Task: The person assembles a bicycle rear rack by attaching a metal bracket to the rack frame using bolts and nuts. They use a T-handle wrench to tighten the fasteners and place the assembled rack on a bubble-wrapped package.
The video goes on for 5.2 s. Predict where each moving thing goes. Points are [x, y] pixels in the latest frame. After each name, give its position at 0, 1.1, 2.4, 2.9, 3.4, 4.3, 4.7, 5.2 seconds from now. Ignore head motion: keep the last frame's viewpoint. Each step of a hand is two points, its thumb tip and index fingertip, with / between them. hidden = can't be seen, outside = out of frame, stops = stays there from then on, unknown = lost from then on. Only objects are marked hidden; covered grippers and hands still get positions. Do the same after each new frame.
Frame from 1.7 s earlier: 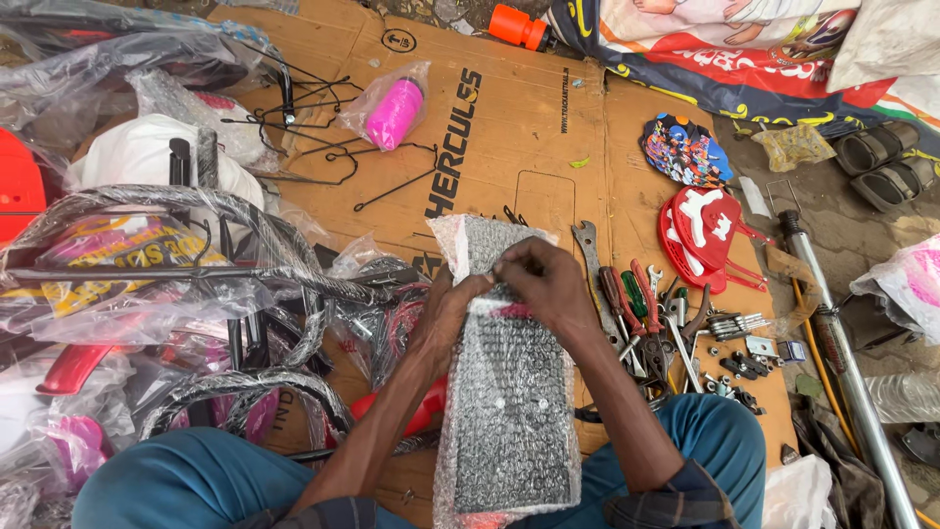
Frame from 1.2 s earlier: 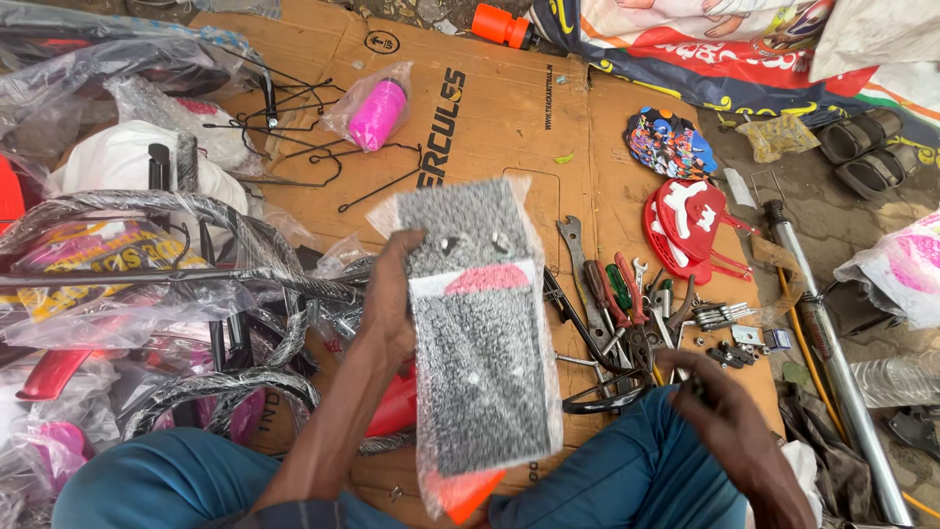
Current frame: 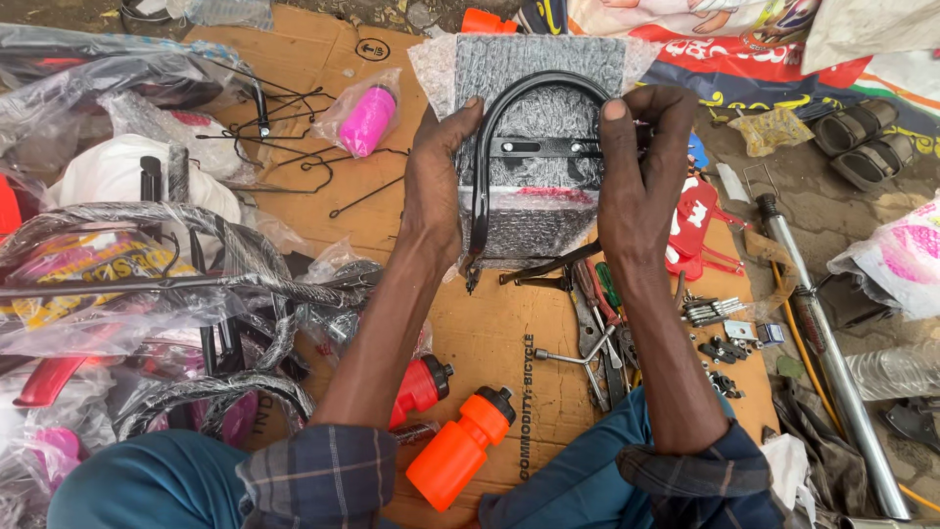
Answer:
bubble-wrapped seat pad: [532, 147] [533, 157] [579, 148] stops
black metal bicycle rack frame: [540, 179] [549, 182] [601, 180] [604, 181] [602, 180] [598, 176] stops
left hand: [469, 110]/[487, 105] [519, 174]/[497, 125] [580, 176]/[554, 130] [578, 176]/[559, 130] [579, 173]/[551, 132] [576, 173]/[552, 131] stops
right hand: [614, 108]/[627, 110] [634, 113]/[594, 117] [585, 161]/[596, 138] [590, 165]/[595, 139] [586, 154]/[599, 150] [583, 159]/[588, 132] [576, 152]/[598, 154] [625, 166]/[609, 147]

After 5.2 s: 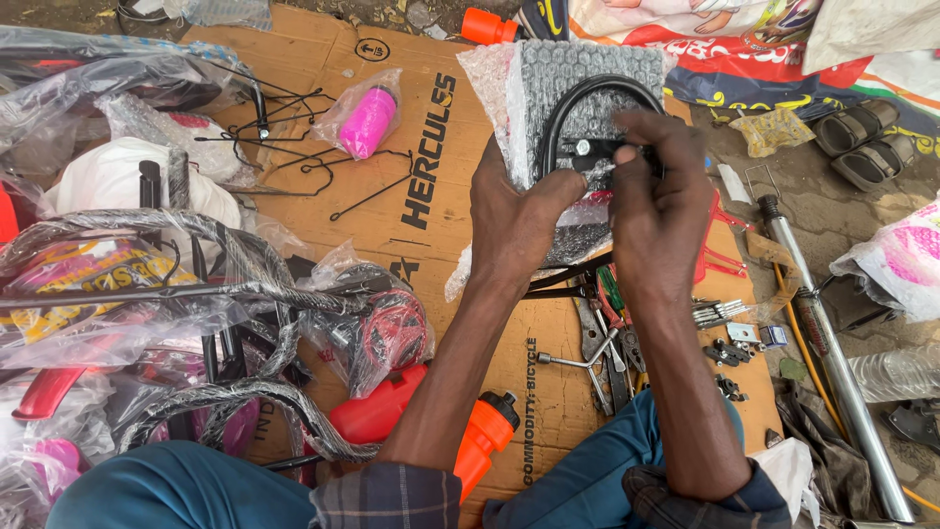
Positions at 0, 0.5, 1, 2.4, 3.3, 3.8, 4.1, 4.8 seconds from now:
bubble-wrapped seat pad: [576, 150] [573, 151] [577, 154] [572, 155] [549, 156] [559, 157] [567, 157] [569, 156]
black metal bicycle rack frame: [596, 179] [594, 183] [595, 188] [589, 188] [559, 186] [573, 184] stops
small silver nut: [583, 147] [576, 151] [580, 155] hidden [534, 149] [551, 151] [560, 153] [563, 154]
small silver nut: hidden hidden hidden hidden hidden [662, 146] [631, 150] [626, 152]
left hand: [574, 181]/[549, 129] [571, 184]/[549, 136] [571, 186]/[553, 140] [561, 192]/[541, 140] [530, 186]/[480, 134] [546, 186]/[513, 126] [553, 189]/[526, 133] [557, 191]/[523, 129]
right hand: [627, 168]/[612, 149] [621, 174]/[601, 163] [588, 167]/[586, 150] [566, 157]/[587, 157] [672, 241]/[668, 232] [654, 161]/[654, 140] [623, 165]/[633, 141] [618, 166]/[631, 148]

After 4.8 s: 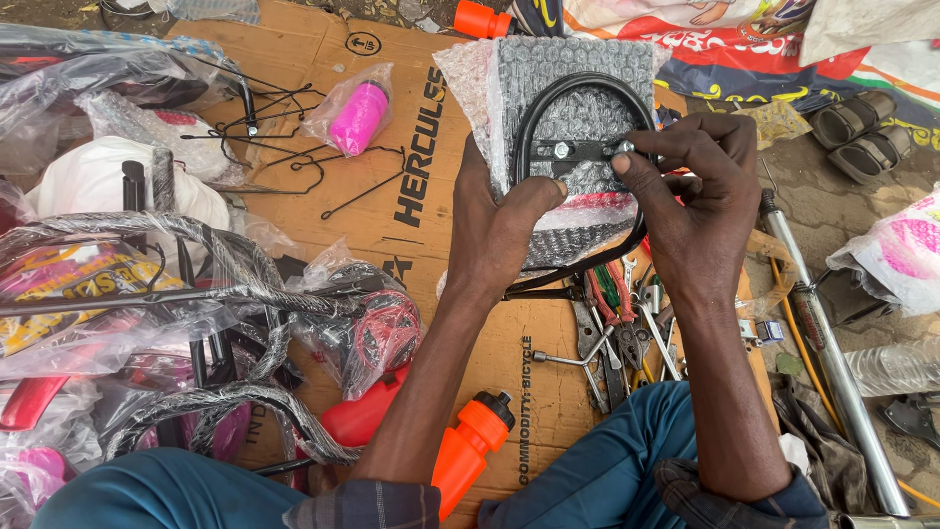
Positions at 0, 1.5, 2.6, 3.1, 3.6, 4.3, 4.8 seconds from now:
bubble-wrapped seat pad: [567, 151] [568, 155] [551, 161] stops
black metal bicycle rack frame: [579, 179] [577, 184] [556, 190] stops
small silver nut: [561, 150] [558, 156] [531, 163] stops
small silver nut: [626, 147] [620, 153] [602, 168] [604, 172] [604, 172] [603, 168] [599, 166]
left hand: [554, 188]/[520, 124] [548, 193]/[523, 129] [518, 203]/[495, 150] [524, 206]/[505, 157] [530, 202]/[484, 148] [526, 202]/[513, 146] [528, 202]/[503, 145]
right hand: [617, 162]/[630, 144] [616, 170]/[633, 161] [594, 196]/[653, 146] [616, 179]/[618, 160] [606, 192]/[618, 171] [601, 186]/[612, 159] [592, 177]/[607, 162]

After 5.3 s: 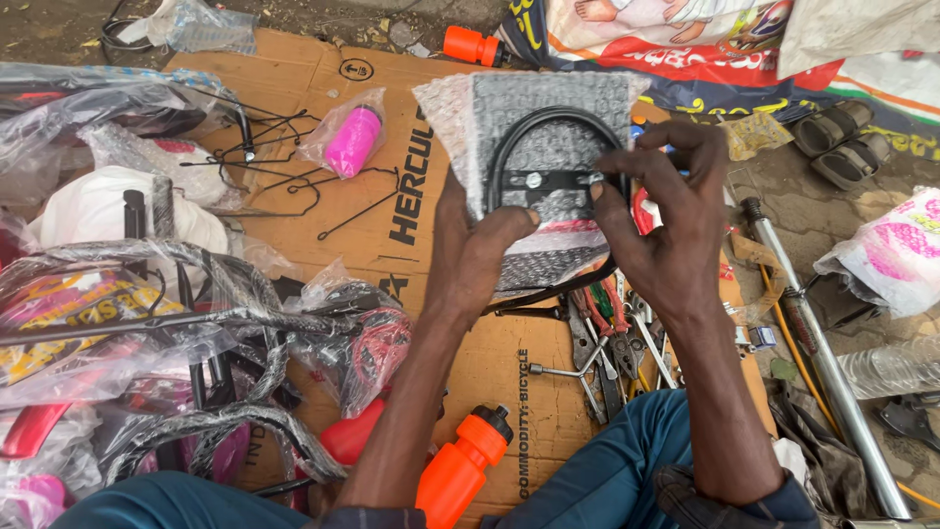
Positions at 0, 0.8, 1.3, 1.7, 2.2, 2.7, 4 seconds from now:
bubble-wrapped seat pad: [543, 176] [577, 162] [486, 256] [470, 263] [467, 257] [464, 257] [448, 251]
black metal bicycle rack frame: [555, 206] [577, 192] [478, 285] [451, 277] [438, 267] [435, 268] [422, 261]
three-way socket wrench: [580, 373] [580, 373] [580, 373] [618, 340] [601, 322] [584, 316] [574, 298]
small silver nut: [533, 179] [562, 163] hidden hidden hidden hidden hidden
small silver nut: [596, 178] [621, 172] hidden hidden hidden hidden hidden
left hand: [528, 216]/[511, 159] [558, 193]/[518, 120] [527, 270]/[523, 186] [523, 283]/[540, 220] [521, 303]/[530, 250] [520, 308]/[555, 247] [507, 282]/[527, 277]
right hand: [591, 192]/[601, 163] [644, 189]/[652, 174] [576, 377]/[573, 358] [601, 350]/[632, 329] [572, 330]/[578, 324] [561, 320]/[574, 306] [549, 320]/[578, 285]

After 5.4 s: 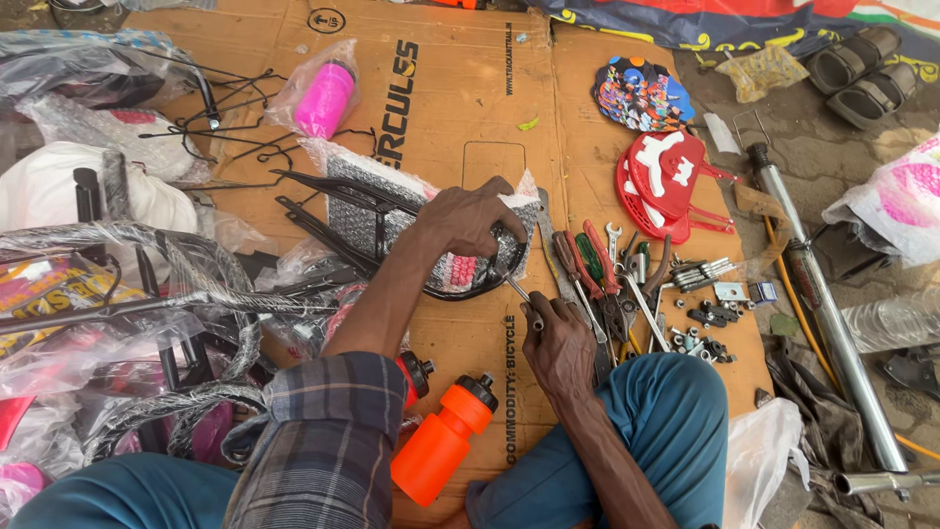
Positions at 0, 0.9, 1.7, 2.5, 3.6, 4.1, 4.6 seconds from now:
three-way socket wrench: [532, 306] [533, 301] [528, 305] [531, 306] [524, 307] [513, 318] [536, 299]
left hand: [476, 247]/[520, 240] [475, 244]/[520, 242] [470, 246]/[517, 242] [473, 249]/[519, 242] [484, 254]/[497, 204] [484, 259]/[503, 209] [482, 274]/[506, 212]
right hand: [528, 311]/[532, 302] [533, 299]/[550, 306] [536, 296]/[524, 316] [539, 290]/[521, 313] [521, 316]/[510, 285] [509, 293]/[498, 302] [531, 302]/[531, 295]

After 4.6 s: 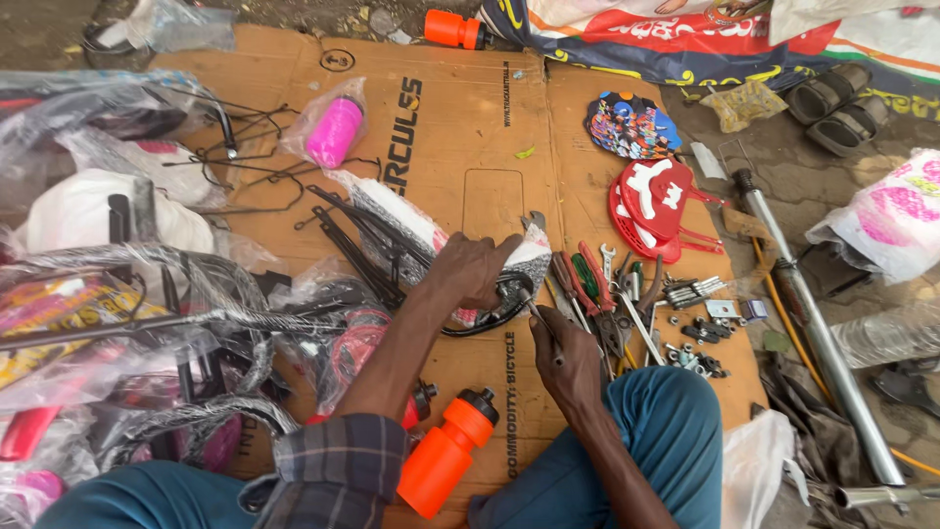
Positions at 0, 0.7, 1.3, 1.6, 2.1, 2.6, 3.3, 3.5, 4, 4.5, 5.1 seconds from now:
bubble-wrapped seat pad: [441, 247] [437, 259] [434, 259] [438, 262] [441, 254] [447, 250] [439, 240] [441, 244] [439, 241] [430, 237] [447, 193]
black metal bicycle rack frame: [411, 262] [413, 276] [409, 275] [412, 278] [417, 267] [419, 266] [410, 255] [411, 259] [408, 257] [407, 252] [455, 212]
three-way socket wrench: [540, 320] [522, 336] [514, 349] [520, 362] [519, 350] [526, 334] [528, 313] [526, 308] [519, 305] [547, 319] [557, 380]
left hand: [488, 296]/[511, 237] [489, 304]/[511, 247] [482, 302]/[510, 251] [483, 299]/[507, 250] [492, 294]/[499, 256] [497, 296]/[500, 259] [488, 277]/[499, 232] [482, 268]/[494, 237] [483, 264]/[496, 236] [482, 269]/[491, 221] [343, 183]/[366, 163]
right hand: [535, 323]/[535, 316] [515, 334]/[519, 319] [521, 321]/[509, 333] [523, 332]/[505, 344] [511, 341]/[516, 340] [515, 323]/[514, 341] [522, 312]/[523, 319] [517, 299]/[524, 288] [514, 289]/[516, 299] [534, 317]/[537, 318] [556, 273]/[534, 264]

